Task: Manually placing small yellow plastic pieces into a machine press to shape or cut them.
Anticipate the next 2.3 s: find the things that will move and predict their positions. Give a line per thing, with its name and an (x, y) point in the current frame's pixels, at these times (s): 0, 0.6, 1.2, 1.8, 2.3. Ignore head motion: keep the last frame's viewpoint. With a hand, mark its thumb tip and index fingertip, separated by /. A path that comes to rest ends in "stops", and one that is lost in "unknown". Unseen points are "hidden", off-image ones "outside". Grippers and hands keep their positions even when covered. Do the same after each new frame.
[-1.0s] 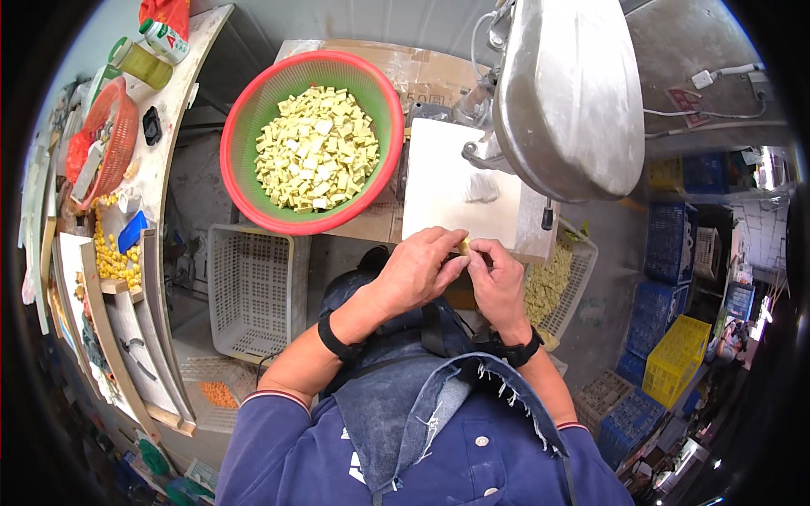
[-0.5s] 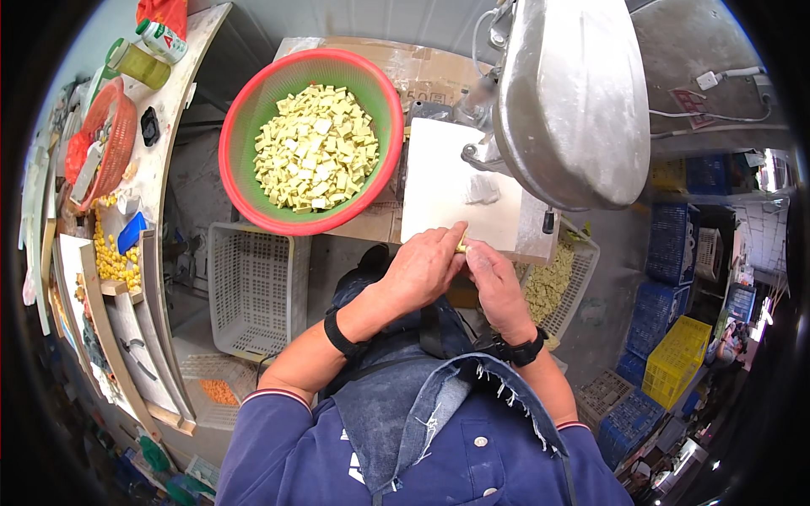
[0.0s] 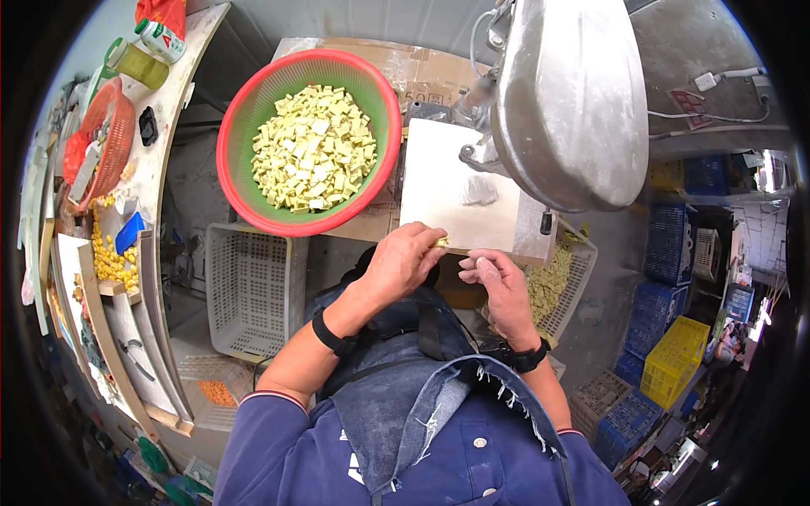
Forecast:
small yellow plastic piece: (442, 242) (433, 239) (430, 226) (462, 188) (469, 174)
left hand: (442, 251)/(443, 234) (430, 247)/(431, 233) (424, 233)/(425, 219) (455, 193)/(455, 182) (462, 181)/(459, 171)
right hand: (480, 263)/(470, 255) (454, 274)/(447, 263) (495, 262)/(488, 252) (564, 207)/(558, 203) (542, 198)/(533, 199)

